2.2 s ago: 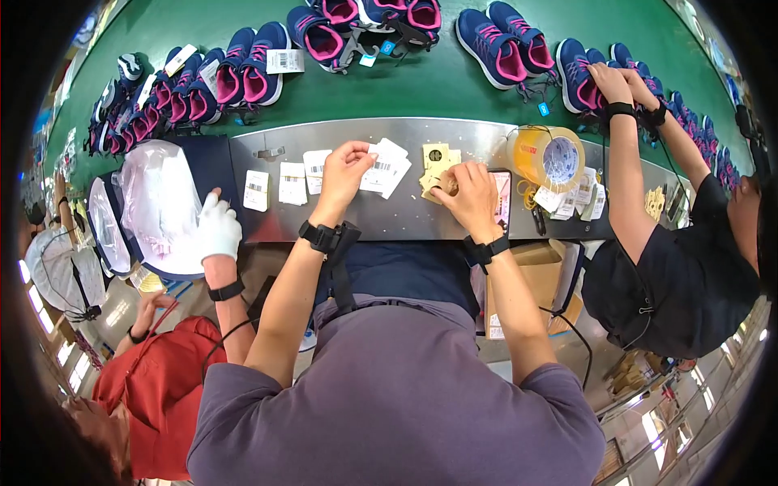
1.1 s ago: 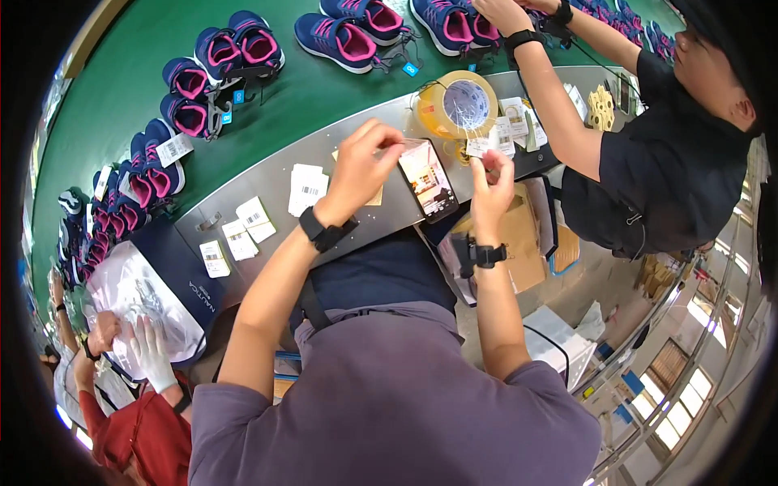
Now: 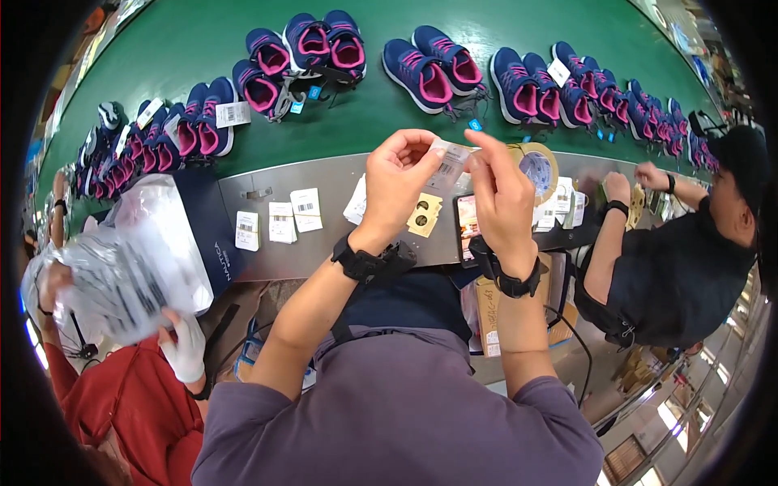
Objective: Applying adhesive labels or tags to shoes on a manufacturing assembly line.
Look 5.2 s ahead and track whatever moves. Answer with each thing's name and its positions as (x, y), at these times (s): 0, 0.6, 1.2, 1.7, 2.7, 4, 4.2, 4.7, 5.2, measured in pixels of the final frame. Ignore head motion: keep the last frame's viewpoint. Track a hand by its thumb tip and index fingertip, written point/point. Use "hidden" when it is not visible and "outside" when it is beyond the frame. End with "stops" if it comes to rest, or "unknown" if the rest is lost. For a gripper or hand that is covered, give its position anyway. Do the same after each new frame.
barcode hang tag with tan card: (447, 166) (436, 151) (344, 84) hidden hidden (255, 53) (255, 51) (250, 42) (246, 32)
left hand: (442, 152)/(438, 138) (432, 137)/(430, 129) (380, 119)/(381, 106) (262, 47)/(260, 43) (267, 52)/(267, 51) (256, 49)/(245, 44) (258, 52)/(249, 44) (335, 94)/(324, 99) (418, 192)/(413, 188)
right hand: (476, 160)/(474, 142) (453, 145)/(460, 121) (385, 90)/(388, 93) outside (281, 42)/(280, 45) (254, 39)/(251, 39) (256, 40)/(254, 39) (336, 23)/(338, 21) (473, 216)/(480, 204)

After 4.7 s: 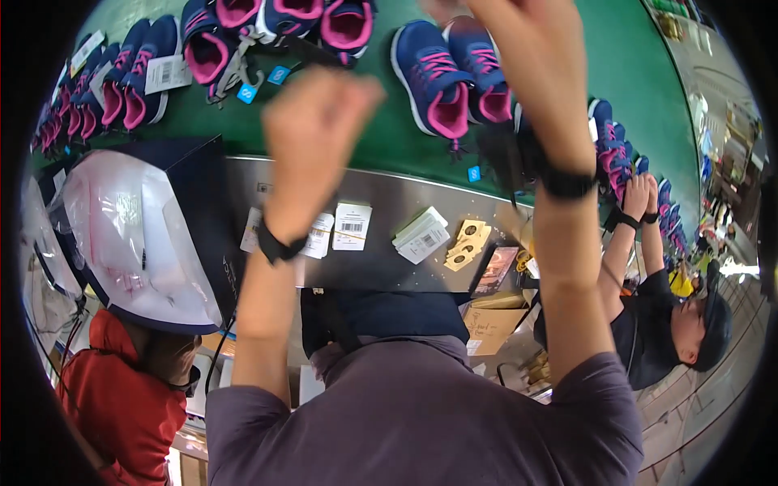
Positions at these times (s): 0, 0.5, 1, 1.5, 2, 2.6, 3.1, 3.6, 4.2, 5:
barcode hang tag with tan card: hidden (437, 235) (503, 270) (551, 263) (589, 273) (592, 247) (592, 229) (600, 181) hidden hidden
left hand: (369, 96)/(345, 95) (419, 230)/(413, 222) (486, 262)/(487, 252) (537, 260)/(544, 257) (577, 266)/(584, 264) (576, 237)/(579, 221) (573, 222)/(577, 207) (575, 225)/(590, 217) outside outside
right hand: outside (463, 257)/(476, 249) (498, 265)/(492, 256) (579, 257)/(582, 250) (626, 280)/(630, 277) (593, 243)/(601, 244) (592, 225)/(599, 228) (588, 207)/(587, 195) outside outside

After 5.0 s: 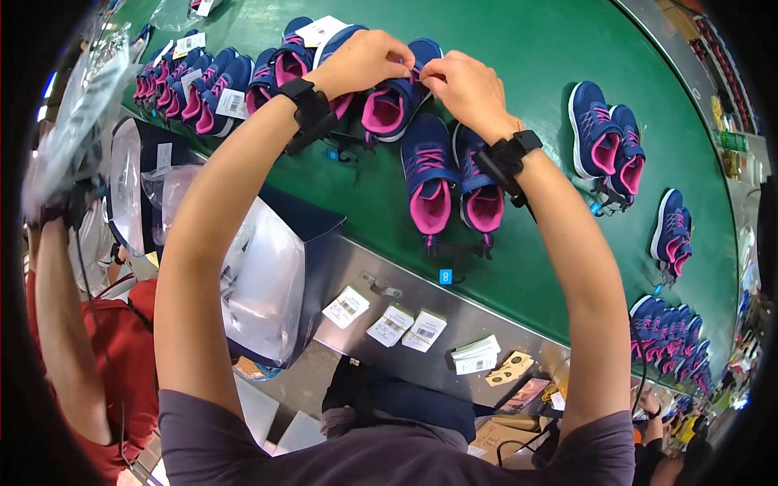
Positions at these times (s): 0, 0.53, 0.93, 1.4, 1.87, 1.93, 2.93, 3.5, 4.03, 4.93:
barcode hang tag with tan card: hidden (432, 83) (432, 84) (436, 87) (434, 70) (431, 51) stops
barcode hang tag with tan card: hidden hidden hidden hidden hidden hidden (487, 339) (483, 332) (539, 374) (576, 378)
left hand: (402, 69)/(406, 62) (403, 54)/(408, 53) (411, 45)/(415, 36) (420, 58)/(415, 36) (403, 46)/(396, 22) (390, 30)/(384, 2) (499, 322)/(495, 310) (481, 321)/(475, 318) (535, 362)/(537, 353) (590, 387)/(598, 383)
right hand: (428, 79)/(428, 77) (431, 51)/(425, 48) (435, 45)/(427, 37) (431, 47)/(425, 39) (432, 64)/(432, 59) (433, 96)/(429, 89) (571, 340)/(588, 328) (506, 364)/(516, 359) (555, 374)/(556, 365) (628, 428)/(634, 426)

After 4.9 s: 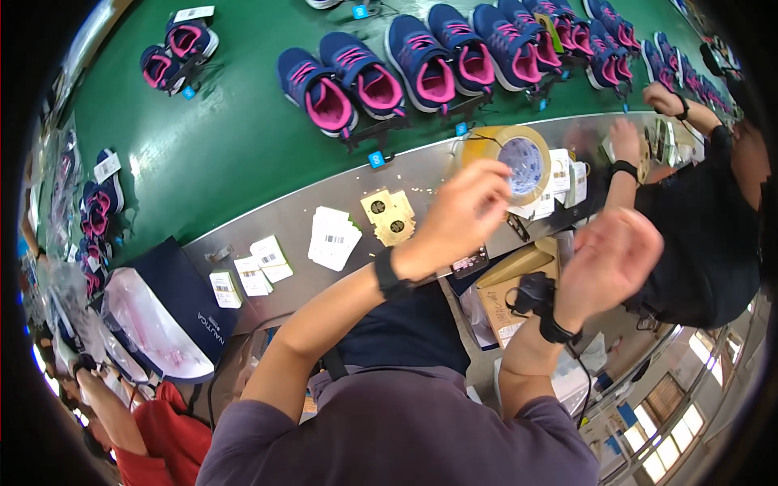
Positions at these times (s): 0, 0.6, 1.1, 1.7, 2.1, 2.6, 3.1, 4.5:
barcode hang tag with tan card: (417, 218) (444, 192) (418, 121) (359, 179) (309, 150) (304, 155) hidden (246, 164)
pair of navy and pink sneakers: (340, 85) (340, 85) (340, 85) (276, 143) (256, 155) (261, 158) (269, 171) (212, 161)
left hand: (500, 202)/(502, 189) (441, 179)/(436, 163) (433, 183)/(436, 173) (346, 183)/(344, 168) (282, 135)/(285, 128) (290, 131)/(292, 127) (306, 134)/(306, 132) (258, 148)/(251, 118)
right hand: (607, 219)/(612, 208) (469, 180)/(477, 152) (457, 165)/(451, 157) (401, 148)/(400, 148) (326, 135)/(314, 124) (308, 123)/(310, 119) (315, 130)/(319, 122) (260, 141)/(259, 129)

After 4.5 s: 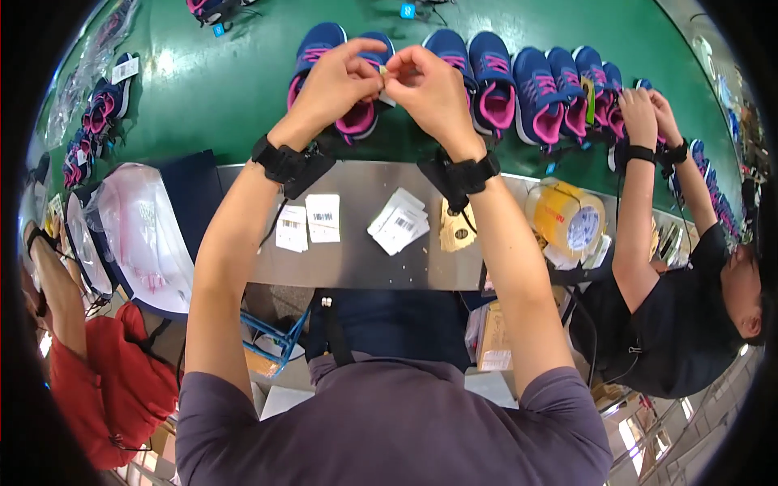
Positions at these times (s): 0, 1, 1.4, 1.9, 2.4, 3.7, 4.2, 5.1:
barcode hang tag with tan card: (387, 90) (419, 69) stops
barcode hang tag with tan card: hidden (421, 193) (491, 242) (582, 256) hidden (555, 179) (564, 89) (490, 26)
left hand: (381, 82)/(383, 49) (408, 209)/(409, 202) (474, 239)/(474, 228) (558, 257)/(568, 255) (590, 247)/(596, 240) (524, 184)/(532, 177) (484, 82)/(477, 70) (419, 44)/(415, 42)
right hand: (391, 77)/(395, 65) (481, 230)/(476, 226) (501, 239)/(495, 230) (601, 225)/(596, 221) (660, 278)/(664, 261) (543, 179)/(537, 172) (562, 67)/(558, 63) (439, 45)/(430, 47)

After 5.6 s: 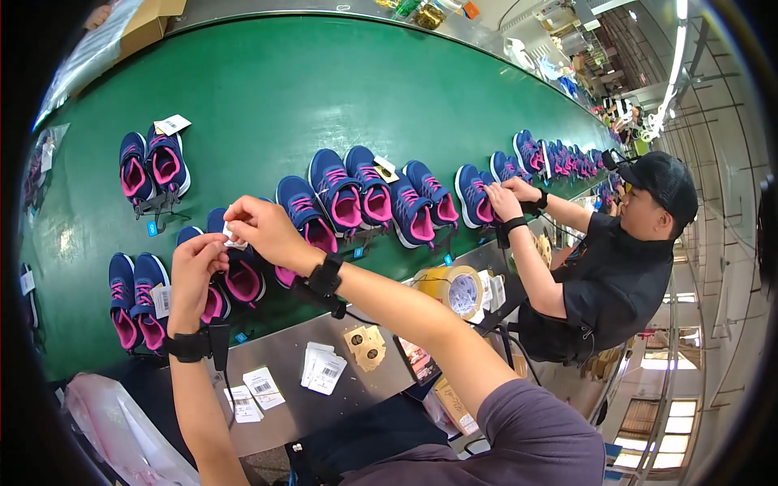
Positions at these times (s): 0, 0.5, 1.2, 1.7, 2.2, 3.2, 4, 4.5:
barcode hang tag with tan card: (233, 236) (231, 225) (215, 236) (209, 244) (201, 233) stops
barcode hang tag with tan card: hidden hidden hidden hidden (331, 387) (392, 370) (503, 310) (491, 292)
left hand: (224, 245)/(229, 239) (221, 242)/(215, 226) (211, 253)/(201, 235) (215, 265)/(205, 245) (266, 308)/(252, 302) (377, 374)/(373, 369) (481, 316)/(483, 308) (474, 293)/(469, 282)
right hand: (234, 224)/(230, 217) (234, 234)/(228, 219) (218, 241)/(216, 222) (220, 255)/(220, 229) (266, 282)/(258, 262) (403, 363)/(397, 360) (503, 285)/(507, 280) (524, 281)/(525, 271)

